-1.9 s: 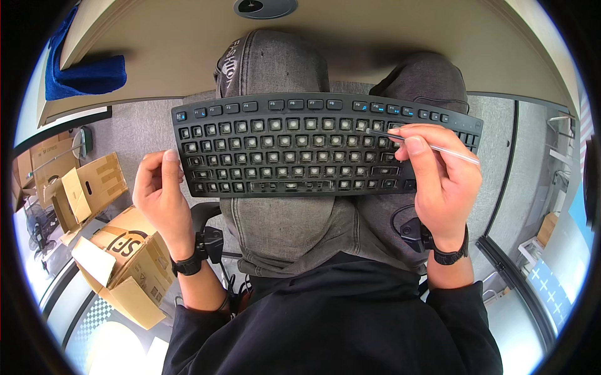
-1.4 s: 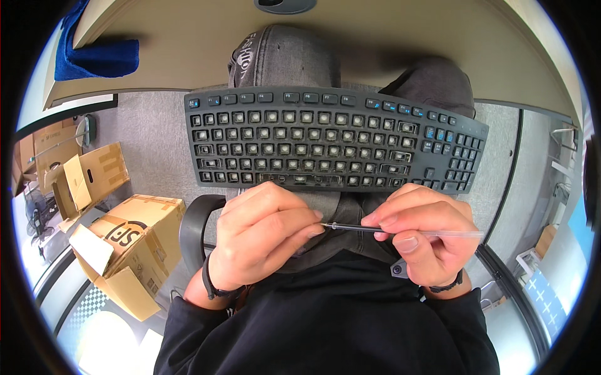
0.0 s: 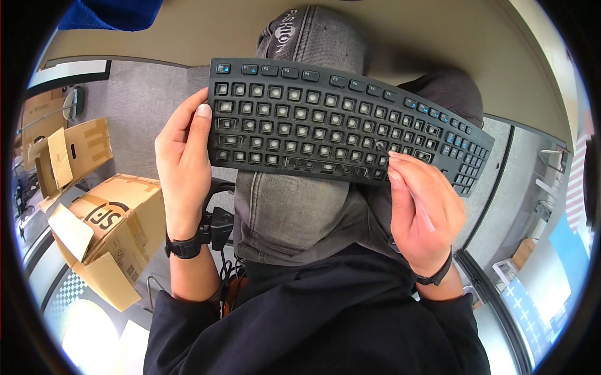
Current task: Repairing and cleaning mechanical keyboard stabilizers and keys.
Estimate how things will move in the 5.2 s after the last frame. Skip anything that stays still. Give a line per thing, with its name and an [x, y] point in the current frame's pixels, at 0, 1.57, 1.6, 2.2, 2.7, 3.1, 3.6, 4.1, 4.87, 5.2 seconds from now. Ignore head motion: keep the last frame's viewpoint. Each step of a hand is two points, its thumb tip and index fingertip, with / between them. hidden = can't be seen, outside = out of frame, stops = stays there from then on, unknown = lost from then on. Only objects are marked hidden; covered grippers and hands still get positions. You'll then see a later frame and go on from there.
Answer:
thin clear pen refill with black tip: [409, 189] [419, 175] [422, 175] [420, 158] [419, 141] [424, 132] [424, 183] [430, 202] [409, 184] [402, 184]
right hand: [389, 173]/[395, 163] [394, 168]/[397, 158] [395, 167]/[399, 156] [399, 154]/[403, 151] [400, 141]/[408, 144] [418, 131]/[410, 129] [437, 173]/[417, 176] [436, 202]/[422, 194] [393, 178]/[391, 167] [381, 177]/[381, 168]

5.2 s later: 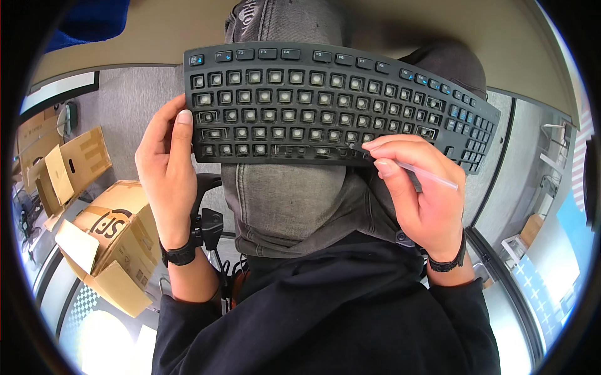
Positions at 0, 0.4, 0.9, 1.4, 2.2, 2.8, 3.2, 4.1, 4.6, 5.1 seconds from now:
thin clear pen refill with black tip: [404, 165] [407, 161] [395, 169] [367, 200] [379, 195] [414, 155] [403, 167] [376, 186] [395, 168] [366, 167]
left hand: [184, 113]/[187, 98] [185, 113]/[185, 95] [185, 112]/[185, 95] [185, 112]/[184, 94] [179, 112]/[178, 96] [182, 114]/[178, 94] [184, 114]/[181, 96] [188, 112]/[188, 95] [192, 113]/[191, 97] [198, 111]/[196, 94]
right hand: [379, 159]/[379, 148] [383, 158]/[385, 147] [367, 157]/[370, 148] [357, 178]/[359, 167] [358, 174]/[363, 162] [380, 148]/[386, 144] [373, 157]/[378, 156] [354, 165]/[360, 168] [365, 151]/[373, 152] [366, 148]/[362, 154]

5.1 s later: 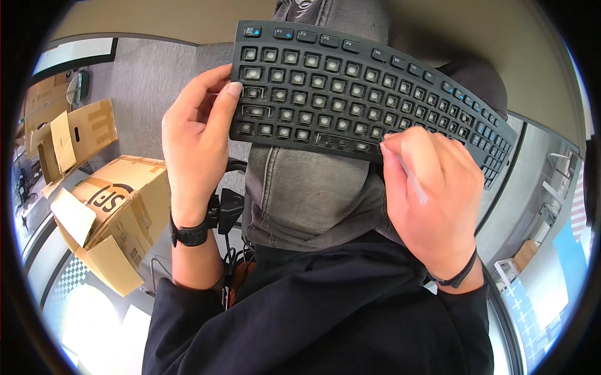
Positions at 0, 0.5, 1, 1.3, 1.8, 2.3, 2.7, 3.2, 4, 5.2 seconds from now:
thin clear pen refill with black tip: [403, 167] [435, 138] [438, 201] [438, 222] [439, 189] [442, 173] [432, 179] [427, 172] [394, 167] [382, 152]
left hand: [232, 89]/[231, 71] [230, 88]/[229, 70] [361, 216]/[365, 182] [347, 213]/[360, 206] [133, 98]/[148, 92] [196, 91]/[204, 81] [211, 91]/[214, 82] [209, 90]/[216, 85] [217, 88]/[225, 93] [176, 83]/[181, 89]
right hand: [403, 149]/[401, 153] [412, 135]/[421, 137] [412, 200]/[430, 195] [415, 225]/[436, 216] [417, 178]/[425, 173] [417, 164]/[422, 165] [407, 166]/[411, 168] [398, 160]/[404, 162] [362, 155]/[369, 152] [346, 150]/[349, 135]

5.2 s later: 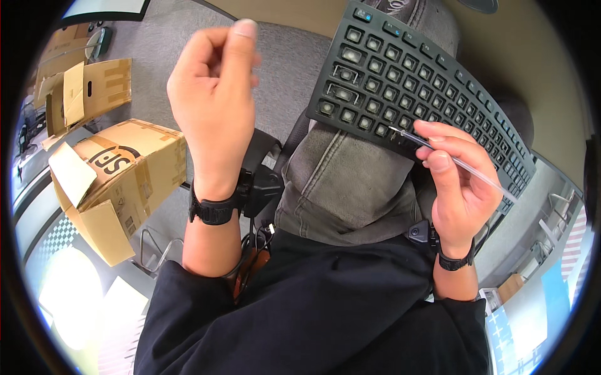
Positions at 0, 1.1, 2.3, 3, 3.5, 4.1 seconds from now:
thin clear pen refill with black tip: [454, 160] [445, 151] [429, 149] [442, 158] [446, 164] [427, 179]
left hand: [257, 35]/[256, 45] [319, 82]/[315, 71] [315, 89]/[313, 74] [351, 147]/[361, 120] [243, 50]/[242, 51] [280, 66]/[285, 56]
right hand: [423, 152]/[430, 139] [425, 146]/[424, 134] [408, 139]/[402, 130] [448, 161]/[430, 144] [430, 162]/[433, 147] [401, 167]/[409, 151]

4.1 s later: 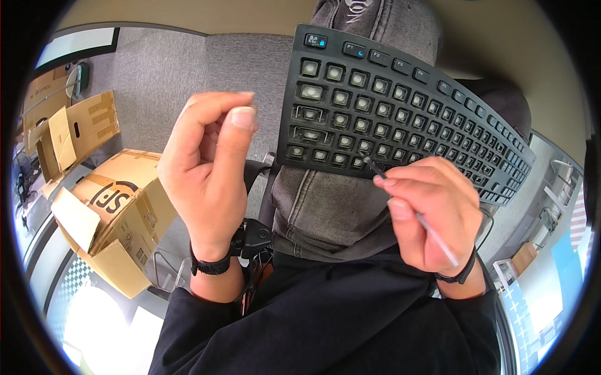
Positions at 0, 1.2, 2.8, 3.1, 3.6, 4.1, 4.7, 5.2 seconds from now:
black keyboard with keycaps removed: [418, 119] [418, 119] [413, 133] [418, 139] [421, 144] stops
thin clear pen refill with black tip: [412, 210] [429, 212] [433, 136] [443, 76] [396, 45] [449, 99] [441, 114] [378, 191]
left hand: [242, 114]/[245, 99] [349, 215]/[337, 184] [291, 132]/[295, 65] [304, 140]/[298, 79] [304, 137]/[298, 68] [308, 142]/[302, 86] [307, 141]/[301, 87] [307, 138]/[301, 73]
right hand: [385, 197]/[391, 185] [432, 218]/[413, 195] [399, 115]/[389, 101] [404, 77]/[388, 71] [366, 63]/[364, 73] [417, 98]/[395, 83] [404, 109]/[382, 97] [390, 169]/[365, 144]

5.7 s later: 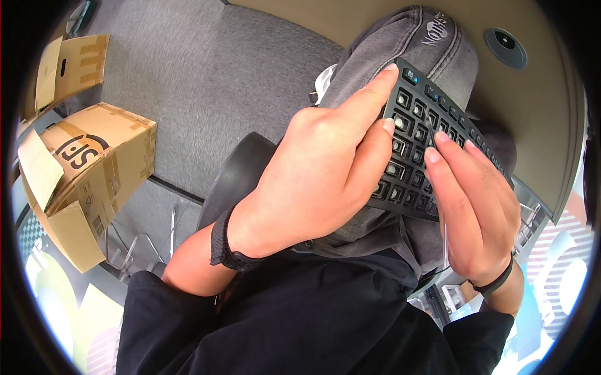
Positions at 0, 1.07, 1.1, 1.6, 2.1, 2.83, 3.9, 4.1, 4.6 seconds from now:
thin clear pen refill with black tip: [439, 192] [460, 178] [459, 177] [466, 173] [443, 173] [440, 165] [500, 167] [498, 169] [493, 163]
left hand: [380, 127]/[394, 68] [371, 127]/[381, 75] [372, 127]/[383, 73] [372, 128]/[381, 74] [359, 121]/[376, 70] [358, 118]/[371, 69] [342, 123]/[355, 66] [338, 123]/[347, 64] [333, 124]/[351, 61]
right hand: [445, 169]/[441, 149] [452, 163]/[447, 141] [452, 164]/[447, 141] [456, 164]/[451, 139] [438, 161]/[434, 140] [429, 176]/[428, 138] [477, 162]/[486, 150] [476, 163]/[483, 152] [474, 157]/[476, 150]

